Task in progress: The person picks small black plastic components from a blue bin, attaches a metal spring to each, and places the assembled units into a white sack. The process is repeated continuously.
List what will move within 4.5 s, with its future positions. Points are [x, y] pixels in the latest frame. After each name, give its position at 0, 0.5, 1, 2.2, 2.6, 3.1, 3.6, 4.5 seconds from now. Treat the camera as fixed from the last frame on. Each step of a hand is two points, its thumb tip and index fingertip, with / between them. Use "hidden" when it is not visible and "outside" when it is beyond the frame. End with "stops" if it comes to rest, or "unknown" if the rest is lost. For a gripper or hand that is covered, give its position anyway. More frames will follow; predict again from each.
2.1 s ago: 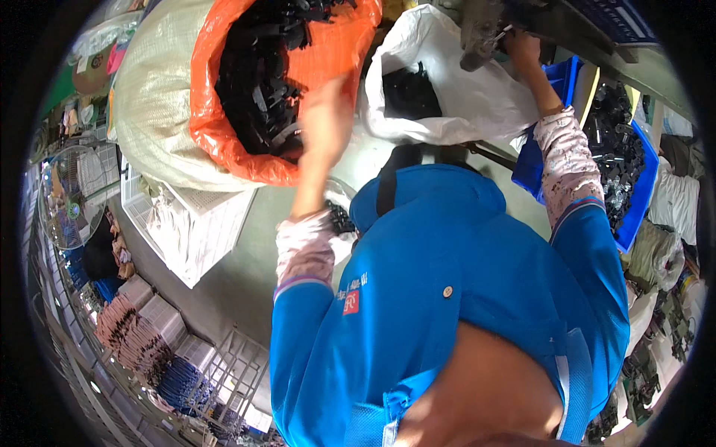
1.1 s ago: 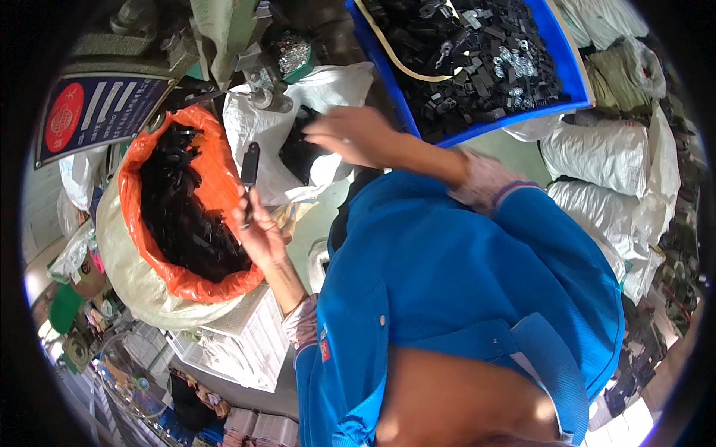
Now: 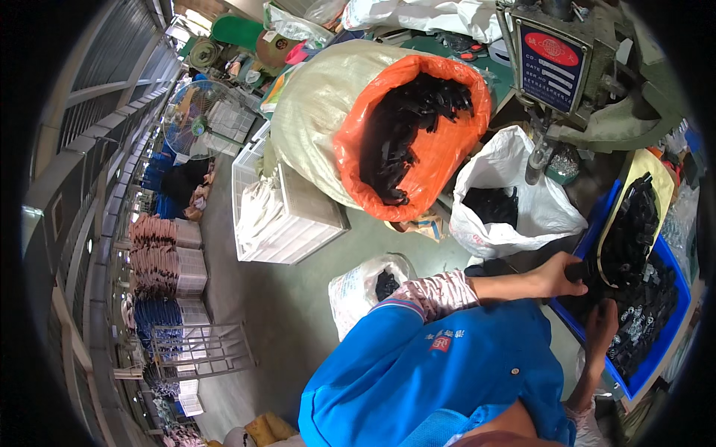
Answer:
black plastic brake lever: [577, 272] [570, 265] [570, 257] [591, 290] [609, 307] [611, 313] stops
small black plastic insert: hidden [585, 297] hidden hidden [604, 329] [603, 334] [605, 336] [606, 340]
metal coil spring: hidden hidden hidden [625, 328] [611, 331] [607, 336] [613, 335] [615, 334]
left hand: [582, 293]/[579, 281] [581, 288]/[585, 279] [584, 286]/[586, 285] [594, 316]/[598, 311] [608, 329]/[612, 323] [608, 333]/[606, 330] stops
right hand: [596, 307]/[602, 298] [574, 299]/[595, 291] [612, 342]/[622, 331] [626, 334]/[626, 328] [618, 336]/[615, 331] [611, 335]/[610, 333] [617, 334]/[617, 330] [616, 341]/[619, 340]

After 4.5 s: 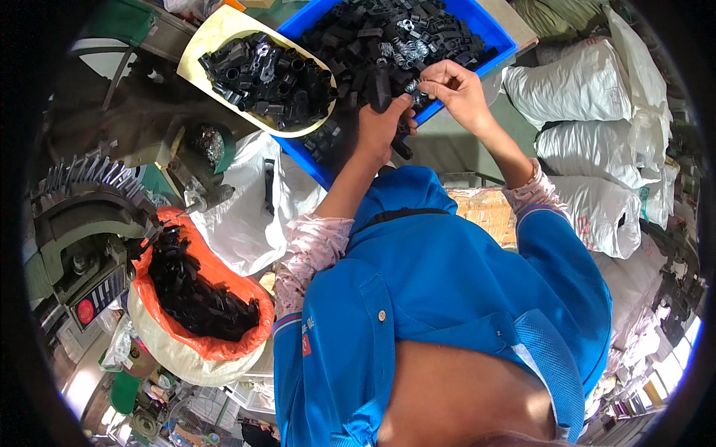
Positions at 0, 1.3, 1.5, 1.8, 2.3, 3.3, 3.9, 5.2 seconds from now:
black plastic brake lever: [380, 94] [226, 250] [223, 254] [223, 251] [232, 232] [271, 237] [280, 222] [282, 214]
small black plastic insert: [416, 101] [244, 243] [239, 236] [238, 219] [246, 204] [242, 200] [255, 192] [263, 186]
metal coil spring: [411, 86] [232, 248] [224, 244] [228, 228] [239, 217] [249, 215] [265, 206] [270, 197]
left hand: [405, 96]/[406, 101] [246, 236]/[232, 235] [236, 238]/[219, 238] [234, 230]/[224, 231] [246, 219]/[243, 218] [278, 235]/[265, 220] [285, 227]/[271, 205] [286, 217]/[276, 198]
right hand: [421, 85]/[422, 78] [230, 240]/[227, 239] [224, 237]/[213, 235] [250, 215]/[241, 203] [251, 197]/[243, 191] [239, 188]/[236, 184] [249, 184]/[251, 180] [256, 183]/[259, 178]

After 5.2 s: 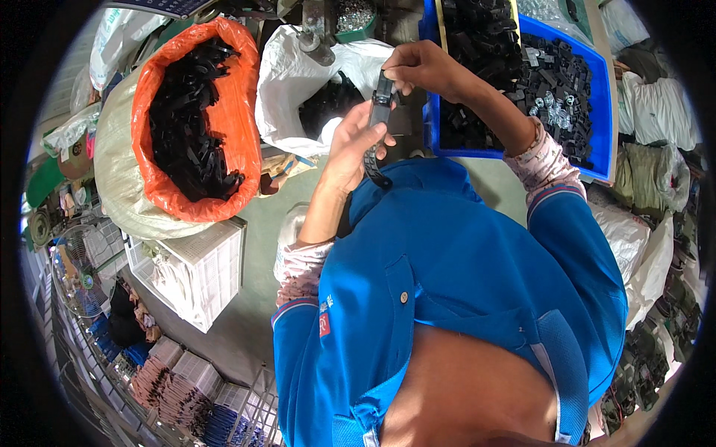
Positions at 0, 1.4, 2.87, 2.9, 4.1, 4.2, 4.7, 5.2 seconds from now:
black plastic brake lever: [378, 121] [385, 107] [322, 80] [318, 81] [296, 39] [299, 39] [284, 45] [289, 62]
black plastic lever bracket: hidden hidden [383, 36] [372, 42] [338, 30] [337, 31] [329, 31] [321, 48]
left hand: [383, 127]/[383, 104] [390, 114]/[384, 93] [329, 93]/[314, 97] [325, 93]/[310, 97] [293, 51]/[293, 34] [295, 52]/[289, 40] [285, 55]/[283, 45] [286, 83]/[283, 66]
right hand: [386, 77]/[385, 76] [407, 93]/[394, 82] [403, 32]/[389, 25] [391, 38]/[379, 32] [329, 37]/[331, 25] [331, 38]/[333, 27] [324, 36]/[329, 26] [399, 95]/[425, 102]

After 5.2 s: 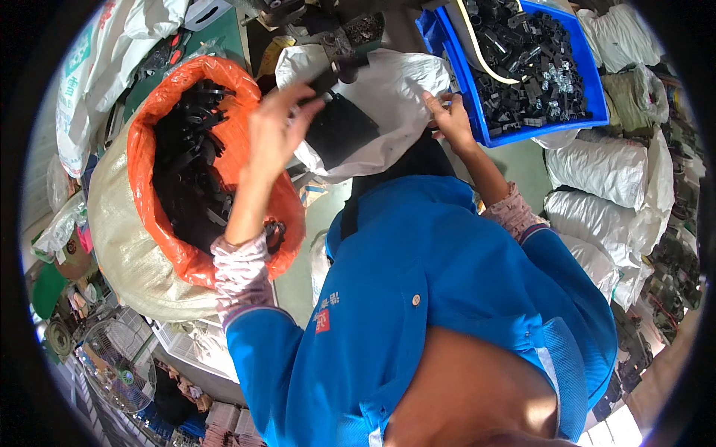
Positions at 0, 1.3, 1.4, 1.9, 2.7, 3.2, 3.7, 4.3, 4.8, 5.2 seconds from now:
black plastic brake lever: hidden hidden hidden [177, 155] [278, 145] [304, 137] [308, 144] [375, 139] [458, 129] [454, 130]
left hand: [320, 108]/[312, 90] [247, 119]/[242, 105] [211, 137]/[202, 123] [178, 162]/[168, 152] [246, 142]/[260, 114] [271, 127]/[288, 101] [276, 136]/[293, 107] [364, 127]/[363, 101] [474, 142]/[469, 111] [467, 144]/[461, 117]
right hand: [422, 98]/[442, 98] [371, 25]/[368, 13] [374, 25]/[372, 15] [372, 32]/[365, 34] [331, 62]/[327, 54] [427, 110]/[420, 102] [473, 132]/[467, 125] [476, 111]/[471, 95] [484, 105]/[483, 92] [479, 108]/[481, 95]

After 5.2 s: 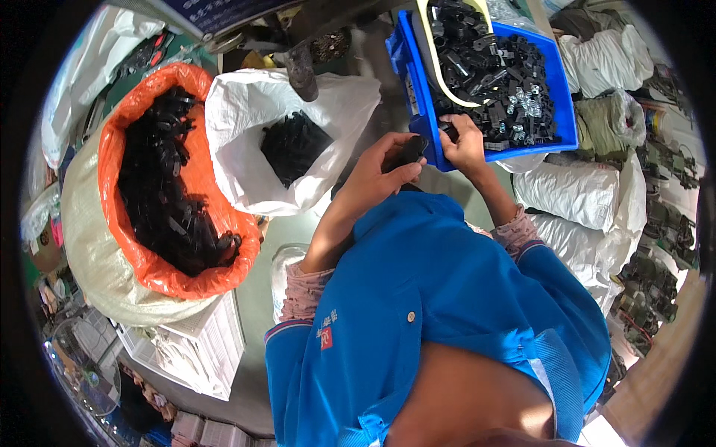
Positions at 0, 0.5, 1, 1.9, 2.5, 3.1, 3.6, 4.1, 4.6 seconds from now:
black plastic brake lever: [407, 153] [405, 155] [398, 163] [442, 140] [414, 128] [401, 151] [349, 159] [351, 137] [384, 171]
small black plastic insert: [450, 131] [448, 132] [461, 135] [463, 156] [442, 151] [416, 145] [388, 135] [392, 120] [409, 111]
metal coil spring: hidden hidden hidden hidden [498, 130] [419, 142] [375, 135] [380, 128] [396, 125]
left hand: [418, 167]/[416, 140] [419, 169]/[416, 142] [402, 130]/[414, 123] [456, 152]/[447, 141] [444, 146]/[441, 125] [415, 156]/[408, 136] [381, 141]/[366, 134] [382, 132]/[375, 129] [389, 158]/[385, 140]
right hand: [440, 131]/[443, 118] [438, 133]/[444, 118] [470, 143]/[467, 128] [470, 164]/[469, 149] [503, 130]/[501, 130] [426, 136]/[425, 131] [404, 135]/[389, 128] [410, 117]/[394, 109] [427, 101]/[410, 95]

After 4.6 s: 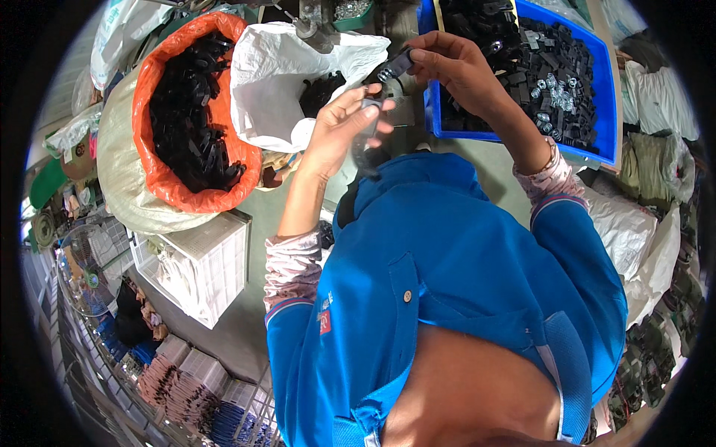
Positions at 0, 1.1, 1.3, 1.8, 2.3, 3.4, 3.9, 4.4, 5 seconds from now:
black plastic brake lever: [368, 121] [402, 109] [385, 102] [367, 76] [321, 71] [307, 54] [292, 33] [289, 34] [285, 37]
small black plastic insert: [399, 64] [427, 80] hidden hidden hidden hidden hidden hidden hidden
black plastic lever bracket: hidden hidden hidden [492, 31] [379, 39] [340, 37] [317, 22] [330, 21] [318, 21]
left hand: [372, 107]/[378, 92] [417, 116]/[397, 97] [400, 106]/[392, 98] [372, 88]/[361, 86] [327, 83]/[312, 86] [303, 71]/[303, 43] [288, 47]/[280, 37] [290, 43]/[289, 29] [289, 47]/[287, 35]
right hand: [416, 54]/[405, 50] [421, 91]/[426, 92] [449, 72]/[450, 60] [497, 44]/[504, 30] [398, 41]/[389, 31] [336, 47]/[328, 32] [316, 33]/[310, 14] [334, 26]/[334, 17] [364, 19]/[359, 6]

